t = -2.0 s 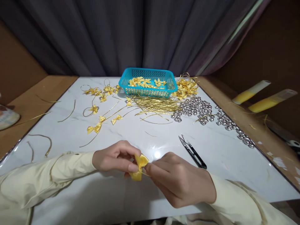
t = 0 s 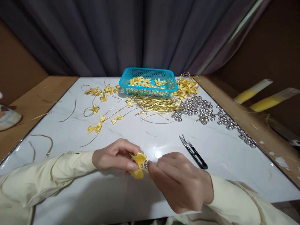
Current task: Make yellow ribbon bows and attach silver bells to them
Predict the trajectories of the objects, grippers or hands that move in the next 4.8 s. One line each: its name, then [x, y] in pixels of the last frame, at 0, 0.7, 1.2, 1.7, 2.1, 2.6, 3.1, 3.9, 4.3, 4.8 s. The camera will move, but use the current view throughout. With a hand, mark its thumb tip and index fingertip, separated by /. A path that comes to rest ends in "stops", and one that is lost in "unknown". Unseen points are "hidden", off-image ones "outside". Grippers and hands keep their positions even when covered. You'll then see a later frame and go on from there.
yellow ribbon bow with gold cord and silver bell: [139, 165] [139, 166] [139, 167] [141, 158] [145, 147] [147, 151] [144, 149] [150, 145] [153, 148] [155, 149]
left hand: [139, 168]/[134, 171] [137, 169]/[134, 172] [137, 169]/[134, 172] [141, 161]/[138, 164] [143, 149]/[140, 156] [141, 155]/[141, 163] [148, 157]/[143, 155] [154, 132]/[147, 151] [151, 143]/[152, 151] [147, 146]/[149, 153]
right hand: [158, 173]/[157, 186] [157, 176]/[156, 188] [159, 175]/[164, 196] [155, 160]/[151, 160] [148, 154]/[151, 157] [155, 158]/[157, 167] [149, 155]/[151, 164] [172, 152]/[162, 152] [172, 154]/[174, 168] [171, 154]/[168, 158]

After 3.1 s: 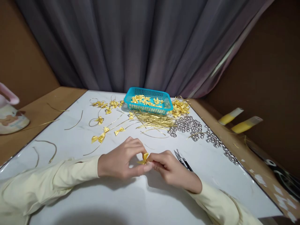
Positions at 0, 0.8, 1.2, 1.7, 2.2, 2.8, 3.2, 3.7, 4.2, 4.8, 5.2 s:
yellow ribbon bow with gold cord and silver bell: [145, 159] [152, 154] [153, 158] [155, 158] [155, 157] [161, 153] [161, 152] [160, 155] stops
left hand: [149, 166]/[144, 164] [156, 143]/[150, 159] [152, 153]/[152, 160] [149, 155]/[150, 162] [142, 151]/[153, 158] [150, 152]/[154, 158] [145, 153]/[153, 158] [142, 166]/[157, 161] [145, 179]/[155, 168] [143, 174]/[157, 164] [142, 176]/[157, 163]
right hand: [149, 164]/[150, 173] [169, 162]/[160, 162] [168, 163]/[170, 175] [168, 164]/[165, 167] [166, 165]/[167, 169] [169, 142]/[167, 150] [164, 144]/[168, 156] [164, 151]/[166, 163] [168, 156]/[166, 167] [168, 154]/[166, 165] [168, 152]/[164, 165]

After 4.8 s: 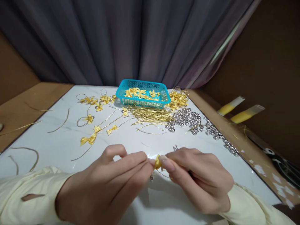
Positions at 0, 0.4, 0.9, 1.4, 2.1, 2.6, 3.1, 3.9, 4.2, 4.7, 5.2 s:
yellow ribbon bow with gold cord and silver bell: [157, 162] [158, 163] [158, 163] [158, 162] [155, 164] [155, 165] [153, 171] [151, 165] [149, 159] [149, 160] [152, 153]
right hand: [166, 162]/[164, 177] [166, 160]/[162, 176] [167, 159]/[161, 173] [165, 158]/[162, 170] [158, 159]/[158, 174] [158, 159]/[164, 179] [152, 157]/[165, 179] [147, 146]/[160, 161] [151, 172]/[157, 178] [154, 162]/[158, 173] [157, 139]/[151, 159]

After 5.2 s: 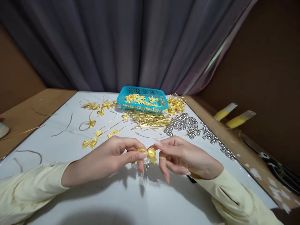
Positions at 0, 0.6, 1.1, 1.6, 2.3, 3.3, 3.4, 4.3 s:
yellow ribbon bow with gold cord and silver bell: [150, 154] [151, 155] [155, 162] [155, 169] [146, 152] [148, 157] [148, 160] [151, 164]
left hand: [146, 153]/[148, 165] [146, 155]/[146, 170] [145, 166]/[155, 172] [147, 168]/[148, 188] [145, 147]/[150, 155] [146, 162]/[146, 164] [145, 166]/[145, 167] [132, 184]/[146, 173]
right hand: [154, 141]/[149, 159] [151, 144]/[151, 152] [163, 119]/[164, 123] [169, 111]/[167, 116] [161, 162]/[151, 166] [201, 108]/[196, 114] [205, 107]/[202, 113] unknown

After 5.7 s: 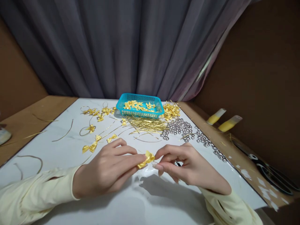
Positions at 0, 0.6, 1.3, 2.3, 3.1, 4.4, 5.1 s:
yellow ribbon bow with gold cord and silver bell: [147, 159] [146, 160] [146, 158] [146, 153] [143, 154] [138, 149] [141, 150]
left hand: [135, 161]/[147, 160] [142, 164]/[149, 162] [146, 162]/[145, 154] [145, 154]/[140, 153] [144, 152]/[136, 164] [139, 149]/[136, 153] [139, 150]/[135, 155]
right hand: [155, 165]/[155, 166] [156, 164]/[153, 168] [151, 163]/[149, 166] [152, 154]/[156, 164] [149, 156]/[150, 162] [141, 153]/[143, 161] [146, 153]/[147, 160]

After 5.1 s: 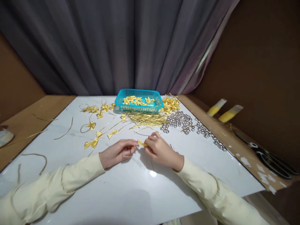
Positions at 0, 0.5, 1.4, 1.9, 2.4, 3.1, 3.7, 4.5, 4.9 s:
left hand: [139, 144]/[136, 148] [139, 142]/[139, 145] [139, 144]/[138, 147] [138, 143]/[140, 145] [138, 143]/[139, 145] [137, 144]/[136, 147] [134, 142]/[136, 141] [136, 142]/[136, 142] [134, 144]/[133, 145]
right hand: [146, 146]/[148, 152] [147, 147]/[148, 152] [147, 147]/[148, 153] [147, 147]/[149, 153] [147, 147]/[149, 153] [147, 145]/[149, 151] [147, 144]/[149, 150] [140, 147]/[147, 157] [143, 146]/[152, 159]

